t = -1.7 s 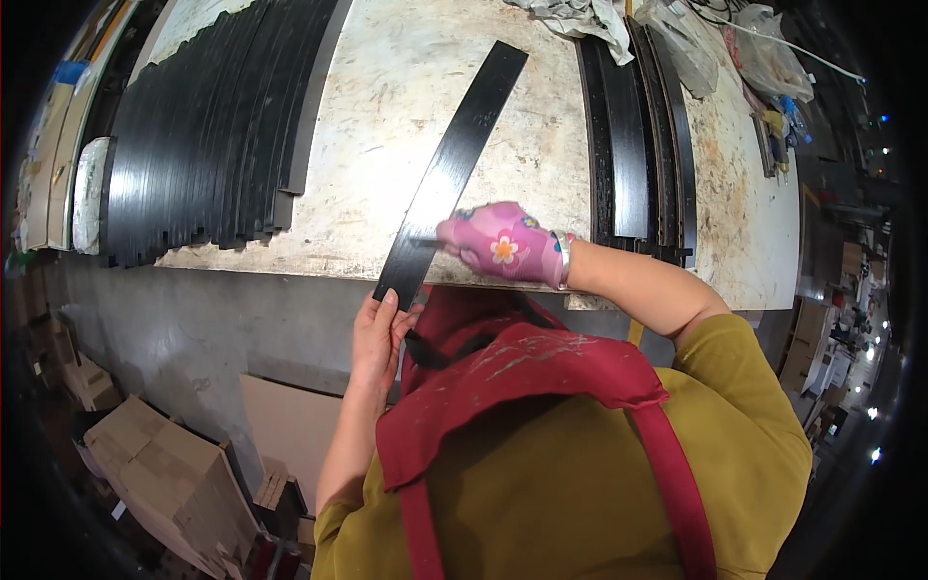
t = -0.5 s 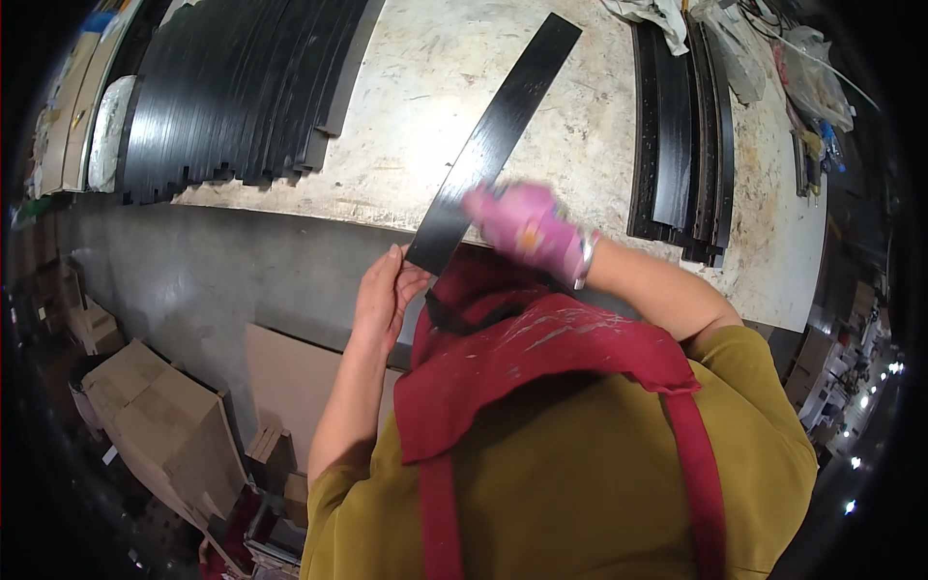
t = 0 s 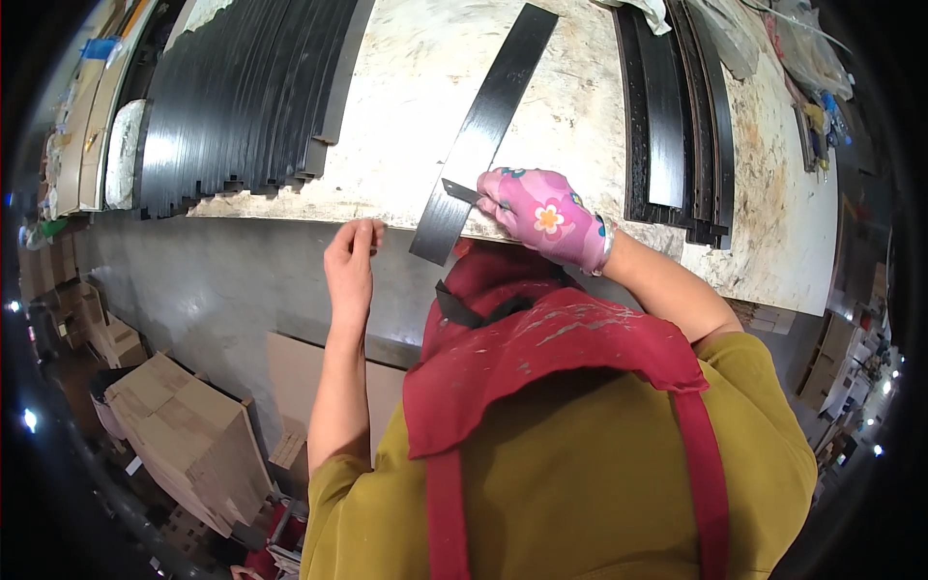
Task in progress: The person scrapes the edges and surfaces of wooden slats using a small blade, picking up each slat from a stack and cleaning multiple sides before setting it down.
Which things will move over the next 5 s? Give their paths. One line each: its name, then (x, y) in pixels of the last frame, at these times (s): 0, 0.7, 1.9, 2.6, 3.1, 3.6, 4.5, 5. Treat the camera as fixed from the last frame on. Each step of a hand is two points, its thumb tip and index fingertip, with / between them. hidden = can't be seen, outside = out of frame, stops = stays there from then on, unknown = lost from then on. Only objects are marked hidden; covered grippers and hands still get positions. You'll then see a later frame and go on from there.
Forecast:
black wooden slat: (481, 130) (469, 82) (363, 51) stops
black wooden slat: (664, 109) (664, 109) (587, 84) (496, 124) (490, 135) (485, 136) (563, 148) (633, 156)
small metal blade: (461, 191) (541, 209) (682, 220) outside (455, 183) (458, 164) (634, 252) (713, 269)
left hand: (368, 217)/(381, 223) (457, 122)/(418, 96) (554, 176)/(544, 105) (434, 260)/(403, 216) (367, 285)/(332, 260) (436, 248)/(440, 264) (563, 207)/(563, 221) (664, 202)/(682, 207)
right hand: (483, 211)/(487, 209) (565, 229)/(563, 219) (686, 197)/(683, 195) (591, 9)/(590, 10) (464, 225)/(460, 210) (474, 177)/(489, 176) (632, 284)/(635, 275) (696, 302)/(706, 294)

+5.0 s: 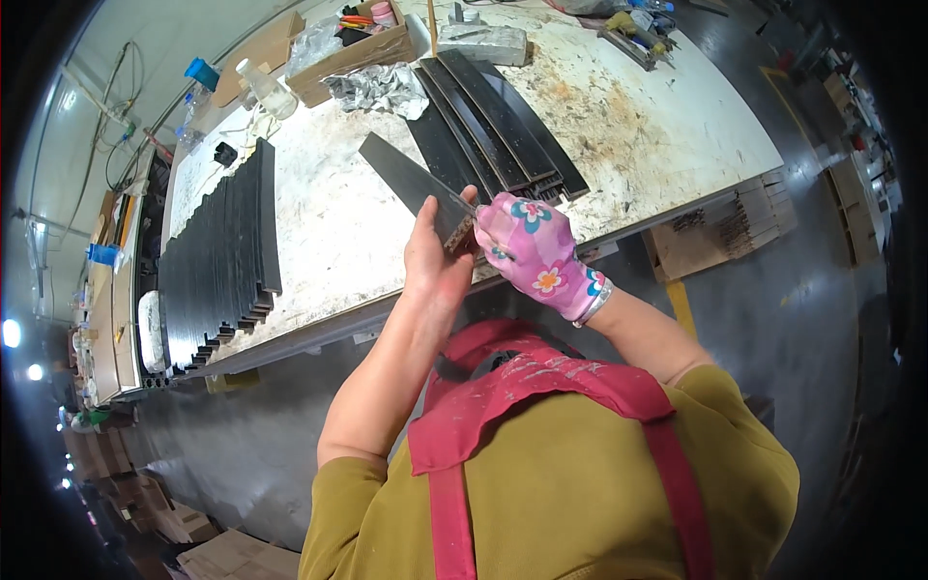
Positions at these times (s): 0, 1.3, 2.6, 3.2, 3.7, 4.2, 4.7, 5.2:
black wooden slat: (420, 188) (371, 229) (355, 273) (330, 265) stops
small metal blade: (463, 203) (484, 258) (357, 252) hidden hidden (359, 207) (381, 170) (360, 245)
left hand: (427, 198)/(458, 190) (371, 298)/(383, 297) (353, 343)/(383, 341) (326, 337)/(354, 336) (322, 339)/(349, 339) (312, 346)/(338, 348) (309, 347)/(338, 351) (313, 350)/(342, 355)
right hand: (479, 235)/(479, 223) (493, 274)/(500, 272) (370, 270)/(363, 268) (361, 270)/(349, 260) (377, 232)/(368, 225) (388, 203)/(384, 198) (392, 175)/(398, 175) (368, 240)/(384, 241)

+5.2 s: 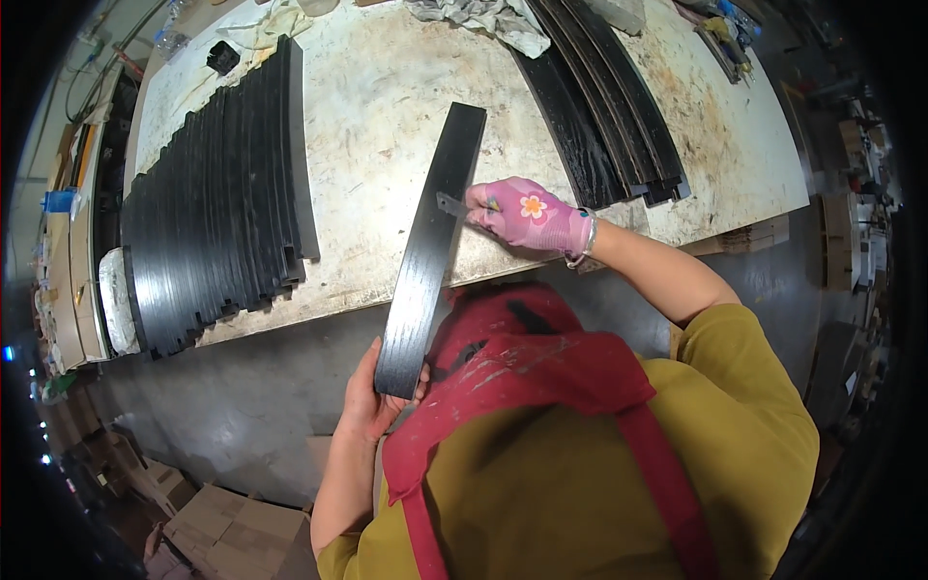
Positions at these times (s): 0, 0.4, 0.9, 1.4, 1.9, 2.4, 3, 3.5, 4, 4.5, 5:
black wooden slat: (431, 244) (432, 245) (426, 253) (394, 284) (396, 293) (311, 146) (297, 153) stops
black wooden slat: (568, 128) (568, 128) (568, 128) (568, 128) (568, 128) (568, 128) (564, 123) (500, 140) (486, 174) stops
small metal blade: (452, 206) (456, 186) (447, 195) (451, 122) (461, 139) (499, 124) (636, 137) (604, 127) hidden hidden hidden
left hand: (373, 339)/(417, 347) (374, 339)/(416, 348) (388, 361)/(407, 361) (391, 395)/(388, 389) (393, 390)/(385, 389) (316, 236)/(300, 235) (590, 211)/(588, 160) (517, 244)/(475, 205) (488, 294)/(433, 272) (477, 310)/(415, 290) (482, 149)/(454, 132)
right hand: (470, 203)/(482, 204) (469, 212)/(478, 212) (460, 206)/(465, 208) (466, 131)/(475, 147) (472, 149)/(480, 160) (515, 132)/(520, 142) (642, 149)/(636, 158) (618, 141)/(618, 152) (496, 126)/(495, 124) (495, 258)/(487, 249) (493, 217)/(487, 208)

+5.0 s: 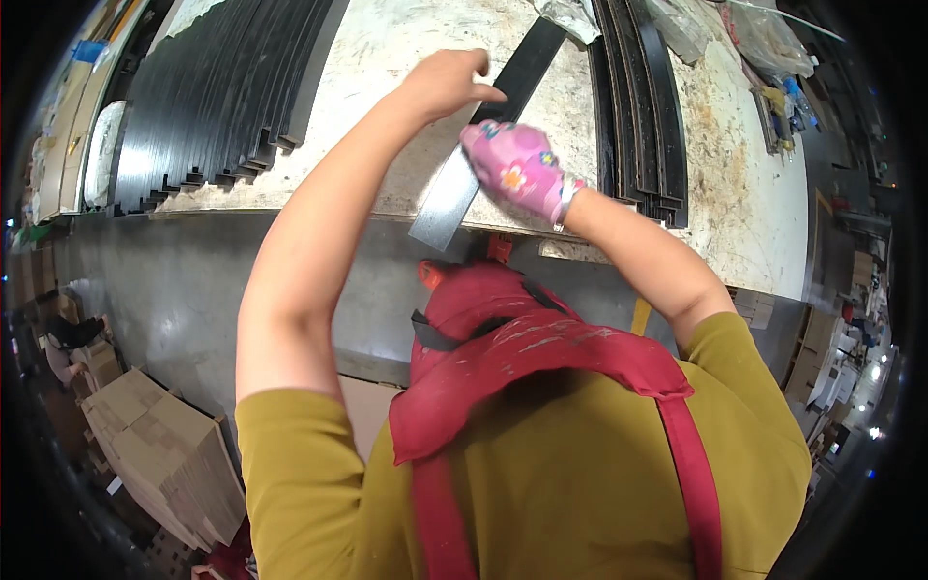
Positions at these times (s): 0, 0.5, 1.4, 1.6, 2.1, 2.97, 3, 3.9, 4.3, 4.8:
black wooden slat: (486, 128) (492, 131) (483, 138) (500, 124) (451, 187) (445, 169) (445, 171) (452, 128) (461, 113) (440, 149)
small metal blade: hidden hidden (475, 88) (455, 162) (433, 200) (394, 275) (393, 276) (479, 180) (520, 138) (609, 106)
left hand: (496, 99)/(475, 75) (512, 120)/(493, 86) (428, 261)/(401, 241) (434, 242)/(412, 229) (385, 316)/(366, 303) (384, 295)/(425, 300) (381, 296)/(424, 300) (394, 225)/(449, 226) (433, 158)/(393, 126) (449, 184)/(421, 126)
right hand: (481, 166)/(478, 155) (442, 290)/(440, 276) (484, 121)/(490, 124) (480, 165)/(482, 165) (503, 97)/(512, 110) (426, 280)/(428, 270) (432, 263)/(431, 253) (452, 235)/(450, 227) (531, 159)/(538, 170) (612, 126)/(609, 133)

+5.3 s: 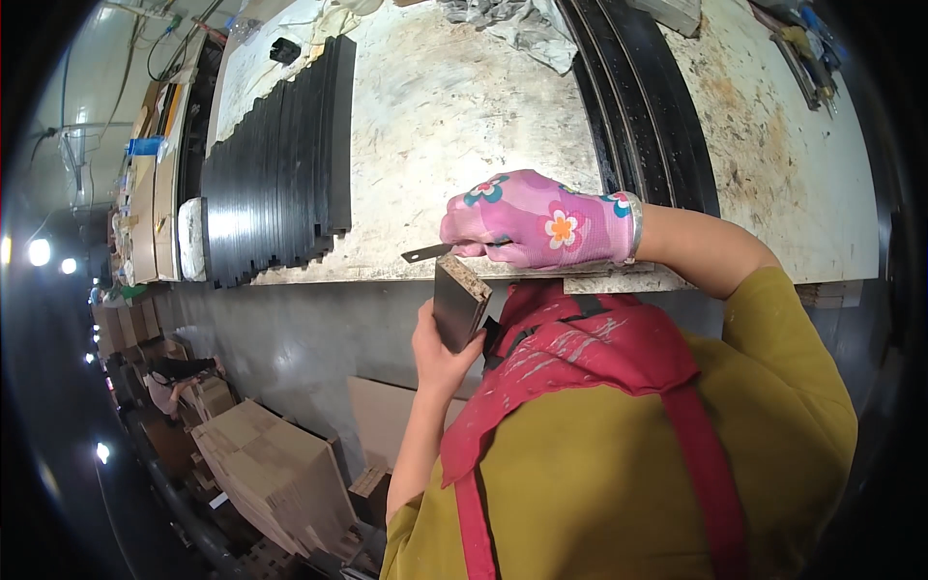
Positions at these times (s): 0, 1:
black wooden slat: (458, 304) (434, 312)
small metal blade: (426, 252) (465, 210)
left hand: (482, 332)/(443, 299) (425, 286)/(430, 284)
right hand: (476, 250)/(457, 236) (495, 224)/(500, 222)

